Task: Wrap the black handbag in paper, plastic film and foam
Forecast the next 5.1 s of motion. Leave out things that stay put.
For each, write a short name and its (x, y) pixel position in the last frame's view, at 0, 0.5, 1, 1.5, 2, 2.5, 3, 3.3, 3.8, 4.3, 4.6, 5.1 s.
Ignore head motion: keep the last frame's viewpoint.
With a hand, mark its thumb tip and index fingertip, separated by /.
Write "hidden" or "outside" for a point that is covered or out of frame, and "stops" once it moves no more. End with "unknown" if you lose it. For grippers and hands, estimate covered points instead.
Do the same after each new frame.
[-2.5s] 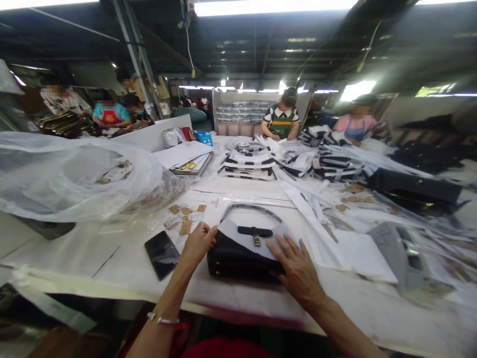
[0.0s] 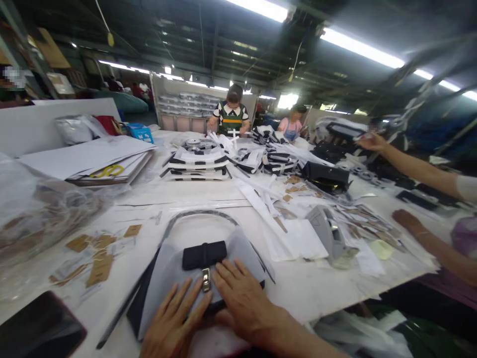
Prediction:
black handbag with white paper cover: (201, 278) (202, 279) (203, 279) (204, 279) (204, 276) (204, 279) (205, 277) (206, 274) (207, 274) (203, 270) (189, 270) (188, 269)
white foam strip: (257, 204) (258, 199) (251, 172) (211, 356) (220, 302) (218, 315) (223, 315) (218, 314) (216, 312) (212, 287) (201, 297) (200, 296)
right hand: (215, 313)/(210, 273) (265, 192)/(267, 185) (276, 199)/(275, 195) (269, 338)/(258, 325) (255, 289)/(256, 290) (234, 300)/(216, 292) (241, 296)/(224, 290) (223, 314)/(222, 287) (225, 309)/(222, 287) (222, 290)/(221, 268) (215, 282)/(209, 271) (205, 295)/(201, 281)

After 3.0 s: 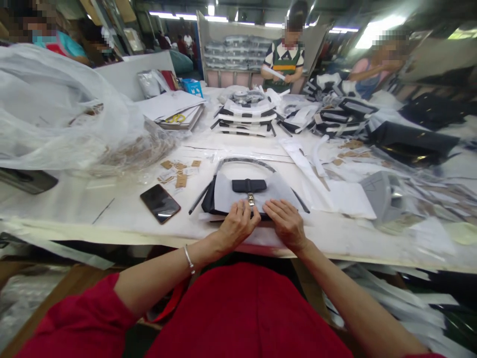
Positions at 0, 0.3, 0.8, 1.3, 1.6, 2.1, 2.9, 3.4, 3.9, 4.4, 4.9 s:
black handbag with white paper cover: (248, 197) (250, 194) (250, 195) (249, 189) (238, 187) (238, 186) (235, 189) (237, 188) (236, 188) (236, 189) (221, 154)
white foam strip: (259, 223) (255, 221) (254, 219) (253, 202) (245, 206) (244, 206) (249, 211) (248, 209) (246, 208) (245, 208) (224, 150)
clear plastic film strip: hidden hidden hidden hidden hidden hidden hidden hidden hidden (319, 172) (267, 207)
left hand: (250, 217)/(255, 208) (250, 212)/(254, 207) (249, 214)/(254, 207) (241, 201)/(254, 195) (234, 208)/(247, 192) (231, 202)/(242, 196) (227, 204)/(239, 200) (226, 204)/(239, 199) (226, 203)/(239, 198) (224, 203)/(238, 198) (213, 177)/(200, 164)
right hand: (275, 215)/(262, 207) (260, 221)/(262, 205) (262, 219)/(261, 206) (261, 206)/(262, 191) (257, 199)/(252, 192) (249, 204)/(247, 196) (319, 190)/(319, 192) (326, 182)/(327, 186) (320, 189)/(320, 192) (322, 180)/(321, 186) (271, 221)/(270, 223)

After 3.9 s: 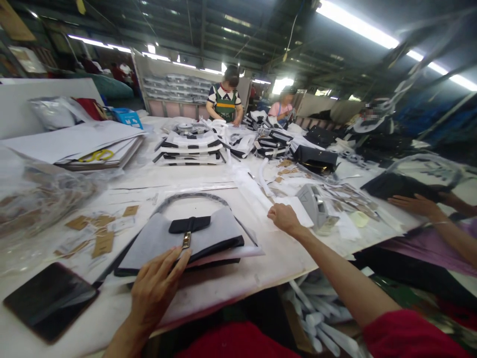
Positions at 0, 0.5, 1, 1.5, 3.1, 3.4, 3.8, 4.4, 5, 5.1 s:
black handbag with white paper cover: (185, 240) (185, 241) (160, 202) (176, 215) (201, 240) (201, 241) (202, 241) (202, 242) (206, 241) (208, 238)
white foam strip: (201, 261) (200, 261) (164, 195) (189, 217) (214, 264) (215, 266) (212, 266) (212, 265) (212, 264) (214, 262)
clear plastic film strip: hidden (266, 198) (223, 254) (206, 277) (217, 303) (219, 300) (221, 293) (220, 244) (223, 275) (227, 284)
left hand: (172, 266)/(189, 253) (169, 267)/(188, 253) (149, 236)/(128, 222) (156, 248)/(147, 235) (198, 261)/(208, 252) (198, 261)/(208, 252) (200, 261)/(209, 252) (201, 262)/(210, 252) (203, 260)/(212, 249) (205, 258)/(214, 249)
right hand: (271, 212)/(272, 215) (270, 206)/(270, 210) (229, 272)/(229, 274) (237, 232)/(238, 217) (214, 213)/(220, 205) (216, 210)/(219, 205) (215, 203)/(218, 188) outside (239, 314)/(228, 320) (243, 336)/(235, 336)

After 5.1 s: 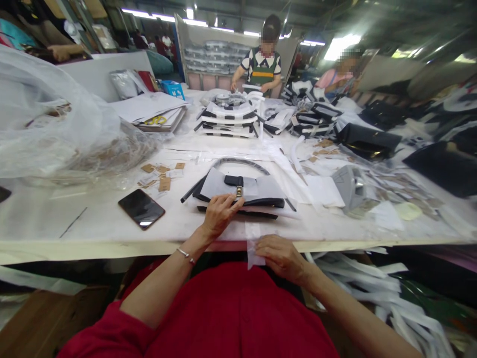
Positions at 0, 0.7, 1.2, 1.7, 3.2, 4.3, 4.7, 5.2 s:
white foam strip: (242, 210) (246, 213) (248, 213) hidden (247, 218) hidden hidden hidden
clear plastic film strip: (252, 224) (250, 192) (250, 192) (249, 190) (255, 200) (255, 202) (255, 204) (253, 200)
left hand: (235, 206)/(243, 201) (239, 216)/(245, 206) (248, 200)/(244, 204) (248, 201)/(246, 204) (248, 202)/(253, 199) (249, 215)/(254, 213) (249, 215)/(253, 215) (248, 215)/(253, 209)
right hand: (261, 259)/(254, 257) (254, 206)/(248, 204) (255, 205)/(250, 206) (255, 190)/(249, 189) (256, 217)/(253, 206) (256, 217)/(252, 219) (266, 232)/(258, 226) (257, 211)/(254, 212)

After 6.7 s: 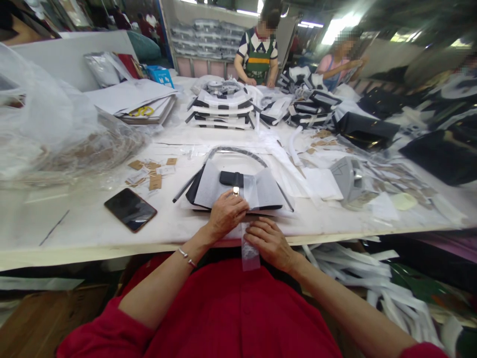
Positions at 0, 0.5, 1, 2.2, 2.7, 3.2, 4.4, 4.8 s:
white foam strip: (253, 212) (252, 211) (250, 210) (215, 210) stops
clear plastic film strip: (250, 204) (250, 195) (247, 187) (252, 185) (253, 186) (249, 187) stops
left hand: (246, 209)/(247, 210) (249, 219)/(248, 212) (245, 201)/(246, 200) (250, 208)/(256, 202) stops
right hand: (253, 241)/(244, 239) (256, 206)/(253, 210) (250, 190)/(251, 192) unknown

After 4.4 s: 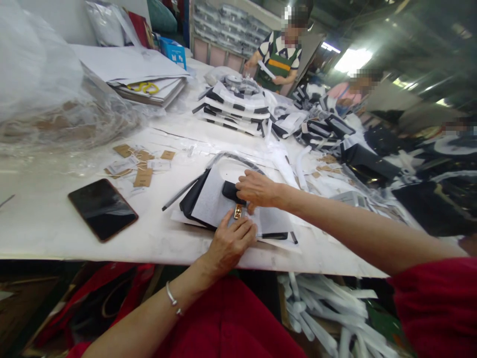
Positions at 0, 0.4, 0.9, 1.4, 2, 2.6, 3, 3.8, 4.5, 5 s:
black handbag with white paper cover: (235, 209) (237, 209) (236, 210) (233, 201) (234, 202) (241, 194) (238, 197) (229, 188) (224, 171) (232, 195)
white foam strip: (212, 229) (213, 229) (206, 228) (231, 222) (261, 224) (270, 210) (268, 217) (240, 192) (233, 173) (233, 217)
clear plastic film strip: (252, 213) (254, 210) (255, 207) (250, 201) (253, 204) (262, 194) (258, 198) (236, 189) (227, 173) (253, 202)
clear plastic film strip: hidden hidden hidden hidden hidden hidden hidden (289, 206) (225, 261) (209, 256)
left hand: (254, 236)/(259, 229) (255, 237)/(259, 229) (253, 236)/(255, 218) (204, 228)/(218, 213) (196, 223)/(214, 213) (197, 214)/(222, 203) (201, 213)/(218, 205) (183, 203)/(190, 187) (182, 197)/(179, 181) (198, 215)/(211, 207)
right hand: (248, 206)/(249, 200) (252, 194)/(251, 173) (252, 243)/(250, 220) (259, 221)/(251, 208) (224, 229)/(216, 215) (225, 210)/(220, 200) (217, 212)/(216, 208) (288, 227)/(285, 230) (218, 234)/(222, 207) (223, 248)/(216, 246)

